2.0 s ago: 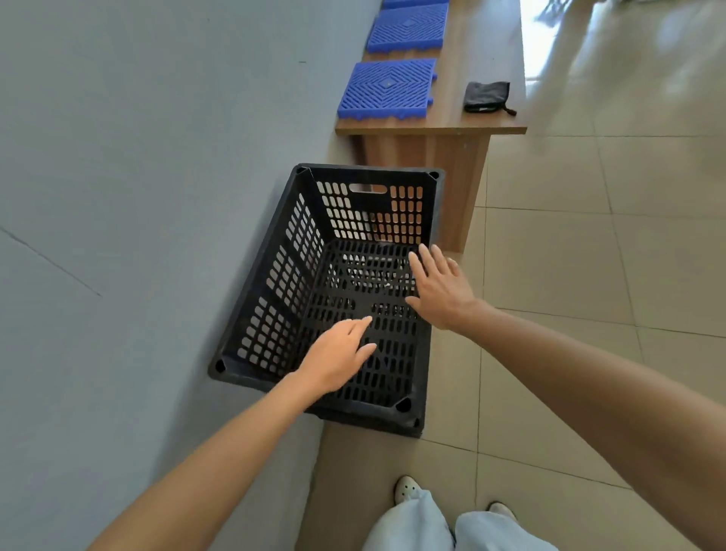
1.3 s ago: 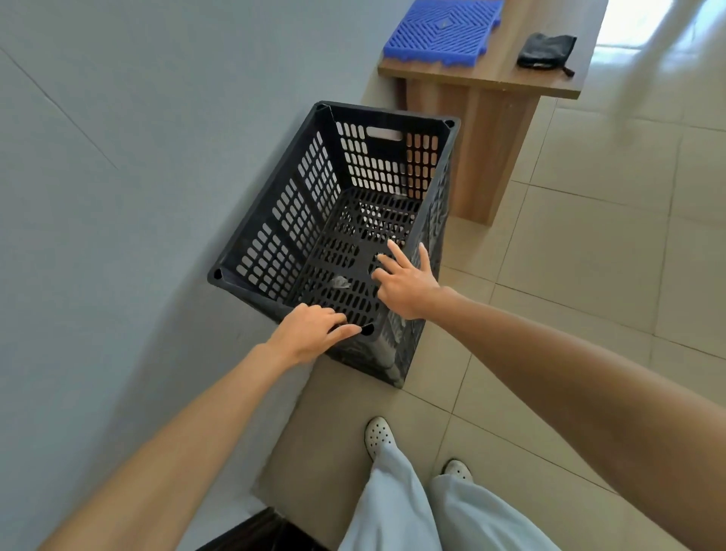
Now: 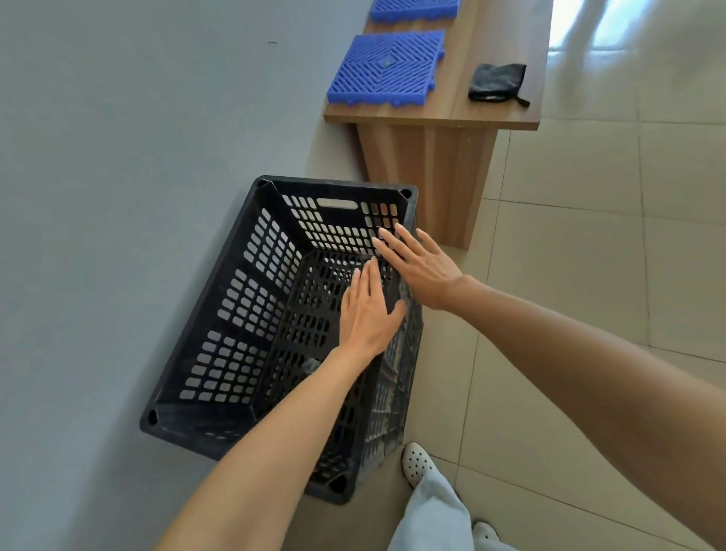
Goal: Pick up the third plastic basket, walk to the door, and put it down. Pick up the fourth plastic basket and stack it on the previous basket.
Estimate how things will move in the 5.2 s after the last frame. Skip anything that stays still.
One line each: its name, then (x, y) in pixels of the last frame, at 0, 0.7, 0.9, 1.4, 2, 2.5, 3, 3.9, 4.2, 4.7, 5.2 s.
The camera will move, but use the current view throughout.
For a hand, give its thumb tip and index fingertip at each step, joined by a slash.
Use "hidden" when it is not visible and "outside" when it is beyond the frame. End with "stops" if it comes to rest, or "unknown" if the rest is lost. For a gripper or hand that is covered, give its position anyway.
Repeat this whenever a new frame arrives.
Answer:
left hand: (399, 297)/(370, 258) (401, 257)/(377, 231) (377, 207)/(354, 184) (350, 174)/(342, 158) (351, 170)/(340, 154) (245, 266)/(215, 251) (240, 332)/(182, 317) (219, 410)/(161, 398) (213, 414)/(157, 419) (221, 409)/(160, 405) (332, 279)/(318, 255)
right hand: (408, 280)/(379, 235) (417, 212)/(386, 182) (389, 190)/(381, 160) (366, 198)/(354, 172) (364, 198)/(350, 167) (269, 220)/(235, 215) (247, 292)/(198, 289) (223, 322)/(174, 323) (210, 380)/(146, 394) (219, 362)/(164, 364) (387, 262)/(365, 231)

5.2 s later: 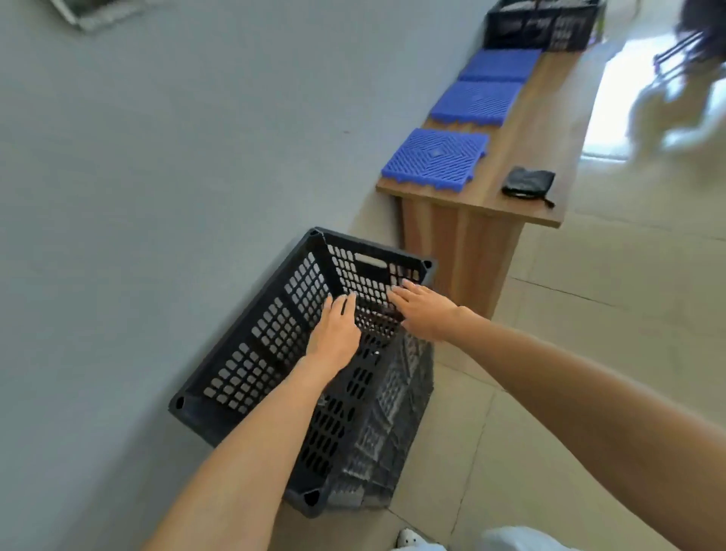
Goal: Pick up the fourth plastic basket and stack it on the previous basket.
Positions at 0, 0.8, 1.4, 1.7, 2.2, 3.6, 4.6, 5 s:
left hand: (354, 321)/(348, 300) outside outside outside unknown
right hand: (403, 316)/(390, 288) outside outside unknown

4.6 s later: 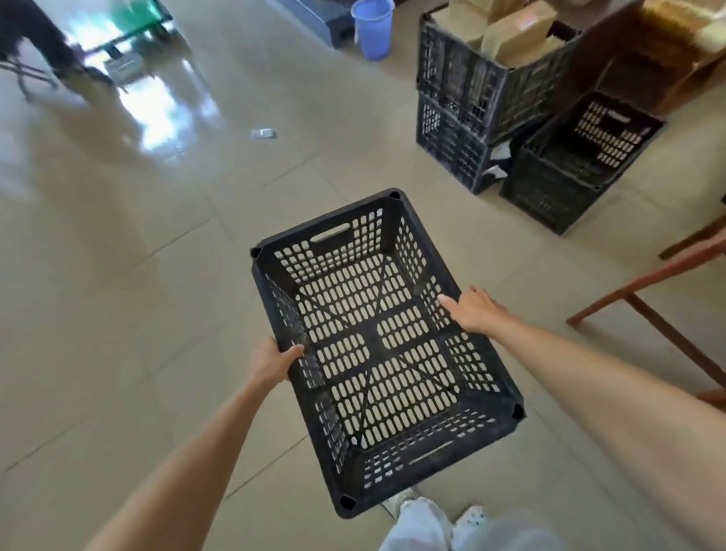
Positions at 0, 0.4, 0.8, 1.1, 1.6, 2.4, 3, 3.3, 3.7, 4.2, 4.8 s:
black plastic basket: (380, 347) (288, 372) (188, 523) outside outside hidden hidden hidden hidden hidden hidden
left hand: (302, 346)/(289, 346) (179, 423)/(173, 428) outside outside unknown
right hand: (441, 294)/(470, 289) (310, 287)/(339, 278) (149, 413)/(186, 391) outside outside unknown

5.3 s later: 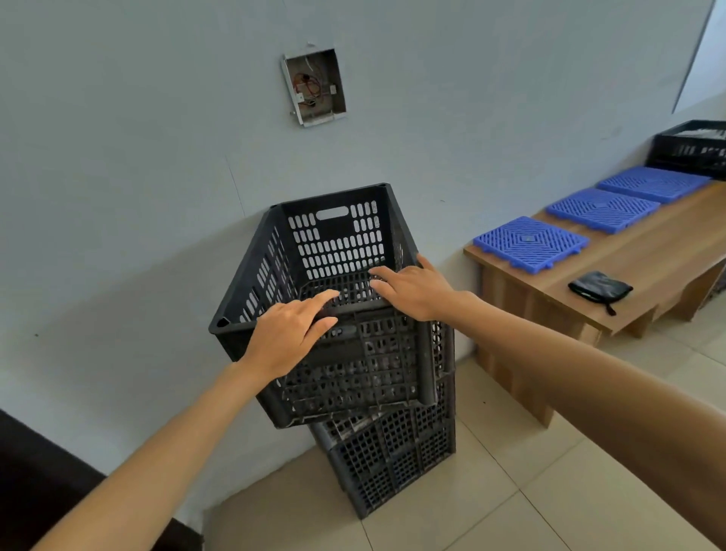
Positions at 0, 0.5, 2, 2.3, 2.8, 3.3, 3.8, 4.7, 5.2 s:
black plastic basket: (335, 304) (335, 304) (330, 288) (333, 282) (337, 290) (330, 279) (326, 282) (336, 276) (338, 277)
left hand: (334, 313)/(336, 287) (352, 325)/(347, 318) (249, 304)/(247, 306) (240, 295)/(246, 289) (304, 305)/(297, 297) (260, 296)/(252, 293) (297, 284)/(288, 273) (311, 280)/(301, 274) (319, 282)/(316, 268)
right hand: (382, 280)/(372, 271) (384, 325)/(393, 323) (262, 318)/(288, 321) (236, 315)/(259, 299) (326, 286)/(334, 275) (299, 277)/(299, 265) (381, 248)/(387, 241) (394, 243)/(397, 237) (384, 266)/(370, 244)

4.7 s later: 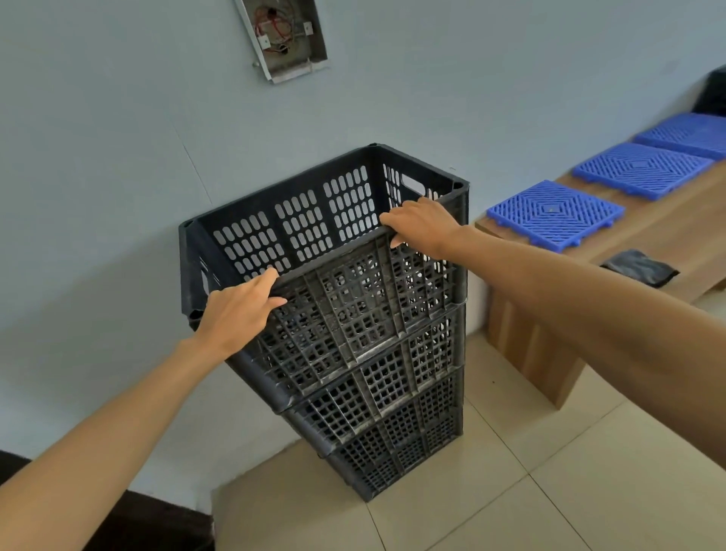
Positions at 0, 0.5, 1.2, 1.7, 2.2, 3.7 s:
black plastic basket: (327, 267) (329, 268) (347, 274) stops
left hand: (284, 296)/(271, 288) (294, 298)/(291, 279) (267, 271)/(275, 250) (215, 264)/(234, 251) (260, 241)/(266, 211) (410, 148)/(416, 151)
right hand: (390, 239)/(394, 232) (378, 271)/(359, 243) (341, 280)/(320, 229) (203, 323)/(218, 290) (251, 250)/(255, 226) (396, 162)/(406, 157)

